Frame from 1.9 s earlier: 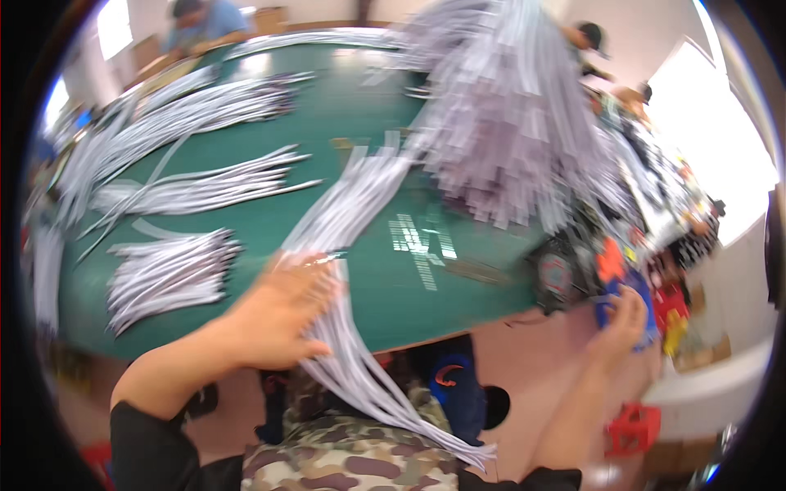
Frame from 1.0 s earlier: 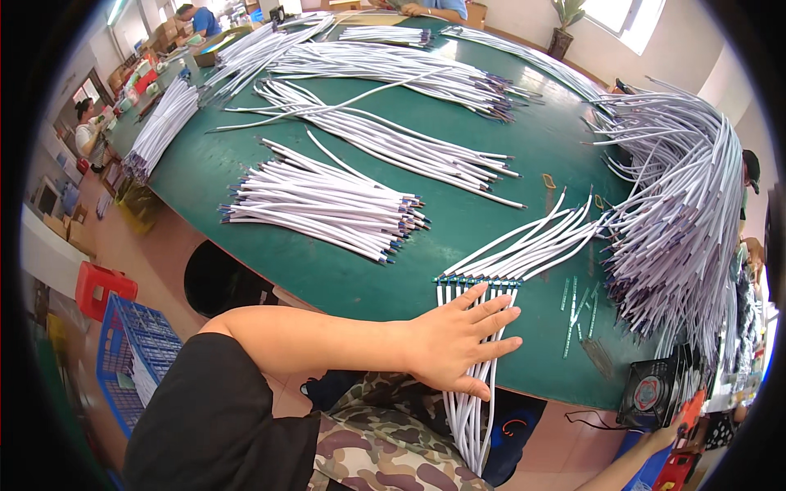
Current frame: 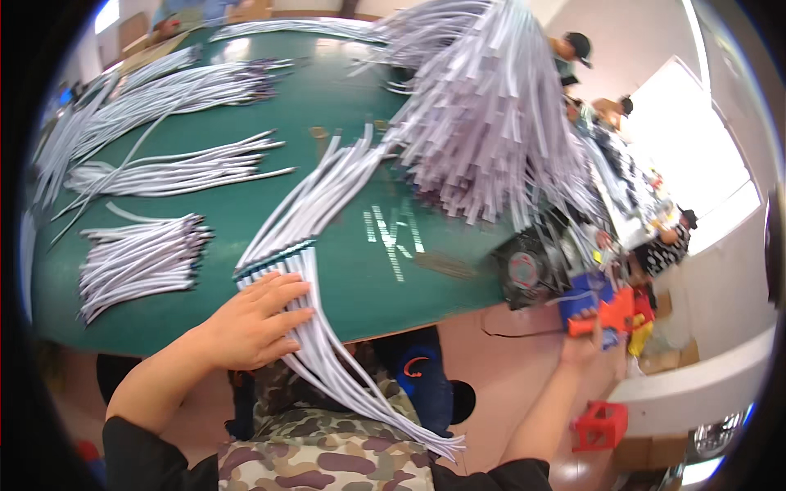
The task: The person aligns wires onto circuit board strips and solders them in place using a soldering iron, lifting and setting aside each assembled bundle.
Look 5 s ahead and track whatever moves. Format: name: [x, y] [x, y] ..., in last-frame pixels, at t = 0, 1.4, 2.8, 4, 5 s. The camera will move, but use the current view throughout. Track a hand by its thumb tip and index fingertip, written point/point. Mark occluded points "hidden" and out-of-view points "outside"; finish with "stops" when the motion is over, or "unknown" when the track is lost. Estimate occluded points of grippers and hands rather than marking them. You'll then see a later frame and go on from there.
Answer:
orange soldering gun: [614, 309] [345, 271] [343, 288] [310, 282] [303, 299]
short white wire: hidden hidden hidden [151, 305] [166, 292]
left hand: [295, 347]/[311, 313] [247, 275]/[257, 261] [183, 297]/[182, 290] [226, 289]/[231, 272] [231, 301]/[242, 285]
right hand: [601, 322]/[594, 310] [422, 333]/[417, 299] [418, 341]/[406, 323] [408, 344]/[409, 297] [373, 364]/[370, 322]

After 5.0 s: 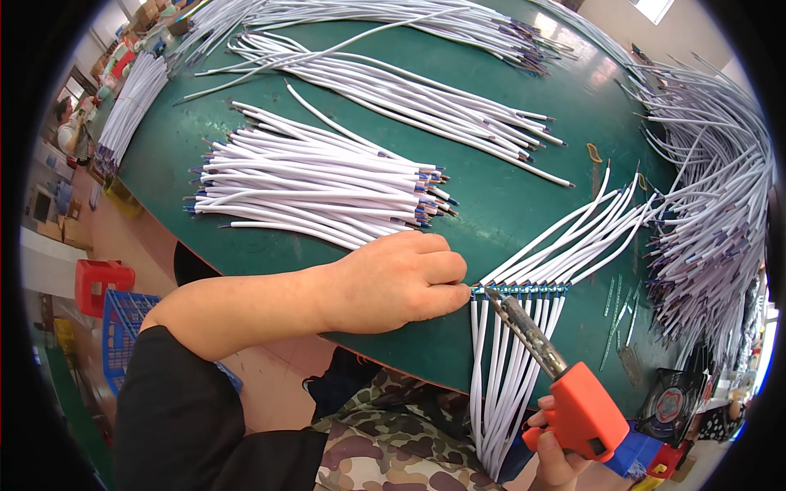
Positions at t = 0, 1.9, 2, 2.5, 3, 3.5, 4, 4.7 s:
short white wire: [344, 243] [339, 240] [337, 243] [359, 255] stops
short white wire: hidden hidden hidden hidden [263, 215] [264, 229] [305, 228] [330, 239]
left hand: [438, 303]/[463, 293] [435, 309]/[461, 295] [434, 311]/[461, 296] [362, 239]/[376, 228] [384, 233]/[397, 223] [408, 251]/[468, 245] [459, 282]/[497, 273] [443, 293]/[476, 290]
right hand: [529, 430]/[555, 391] [537, 433]/[552, 400] [545, 431]/[555, 396] [541, 430]/[570, 400] [536, 429]/[563, 402] [540, 430]/[572, 400] [538, 436]/[568, 406] [527, 432]/[556, 401]

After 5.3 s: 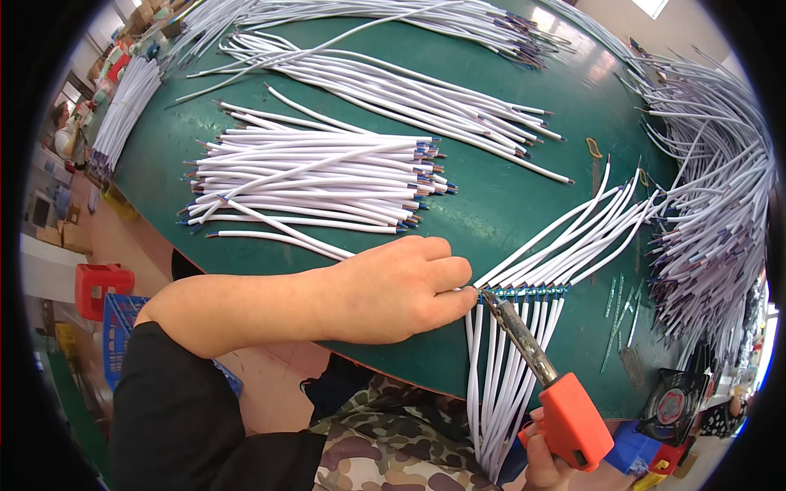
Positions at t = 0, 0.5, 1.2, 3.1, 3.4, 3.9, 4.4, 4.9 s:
orange soldering gun: [569, 406] [574, 408] [576, 408] [562, 409] [562, 408] [575, 409] [584, 406] [590, 411]
short white wire: [329, 254] [331, 260] [331, 270] [333, 271] [334, 272] [334, 273] [294, 263] [294, 263]
left hand: [440, 310]/[472, 295] [440, 311]/[470, 296] [441, 311]/[472, 294] [437, 320]/[468, 299] [438, 318]/[470, 297] [438, 317]/[473, 296] [410, 290]/[442, 267] [381, 243]/[417, 226]
right hand: [530, 438]/[546, 406] [537, 440]/[555, 411] [538, 441]/[556, 411] [523, 432]/[537, 410] [524, 436]/[540, 411] [528, 435]/[543, 408] [544, 431]/[568, 403] [538, 439]/[565, 415]

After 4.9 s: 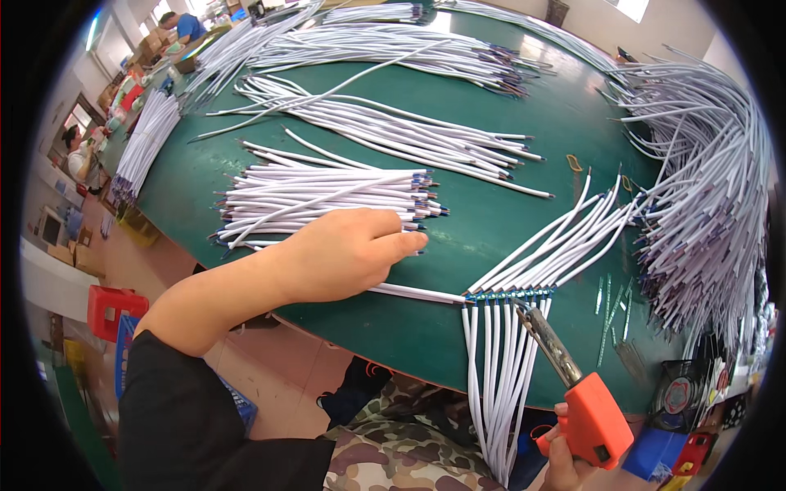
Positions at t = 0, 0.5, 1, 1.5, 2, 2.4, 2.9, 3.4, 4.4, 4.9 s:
orange soldering gun: [591, 404] [583, 406] [580, 401] [576, 395] [569, 393] [566, 395] [563, 397] [582, 398] [594, 398] [590, 402]
short white wire: [278, 244] [298, 257] [324, 264] [331, 264] [336, 266] [339, 268] [341, 269] [341, 269] [346, 261] [346, 261]
short white wire: hidden hidden hidden hidden hidden hidden hidden hidden [308, 173] [343, 236]
left hand: [388, 258]/[416, 243] [453, 290]/[494, 281] [456, 301]/[484, 297] [455, 302]/[480, 299] [456, 306]/[477, 299] [456, 306]/[477, 299] [453, 306]/[476, 299] [453, 305]/[473, 299] [401, 175]/[416, 168] [476, 274]/[496, 259]
right hand: [543, 436]/[566, 409] [544, 438]/[568, 409] [534, 434]/[557, 402] [535, 427]/[551, 400] [539, 430]/[555, 404] [538, 433]/[549, 409] [535, 433]/[546, 411] [540, 431]/[559, 403] [558, 427]/[577, 397] [563, 438]/[583, 407]

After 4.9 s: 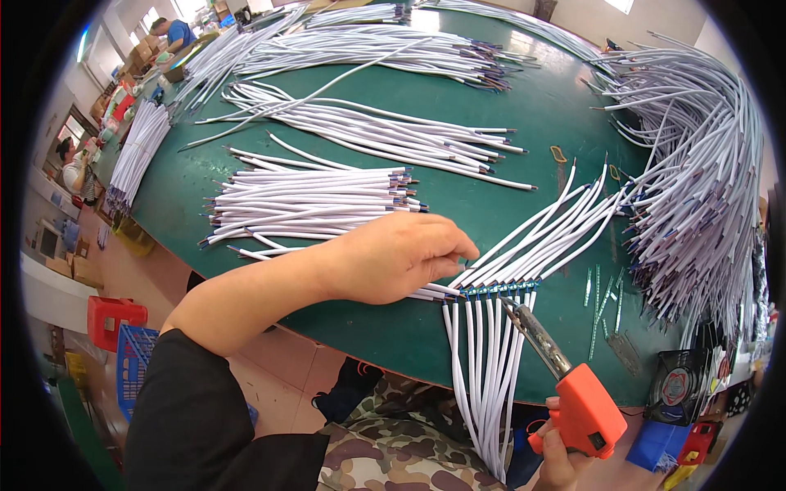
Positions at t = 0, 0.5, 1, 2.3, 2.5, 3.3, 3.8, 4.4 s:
orange soldering gun: [582, 396] [578, 393] [574, 388] [557, 390] [556, 390] [574, 389] [579, 390] [583, 391]
short white wire: [322, 236] [352, 237] [355, 248] [361, 252] [360, 252] [360, 253] [354, 266] [354, 266]
left hand: [455, 269]/[475, 253] [445, 295]/[468, 289] [441, 301]/[468, 292] [442, 305]/[468, 293] [442, 305]/[468, 293] [442, 305]/[467, 291] [363, 239]/[374, 222] [353, 224]/[370, 215]
right hand: [555, 433]/[575, 401] [537, 425]/[557, 394] [543, 423]/[559, 393] [533, 425]/[543, 402] [531, 425]/[539, 404] [530, 424]/[548, 392] [538, 423]/[559, 394] [545, 423]/[561, 393]

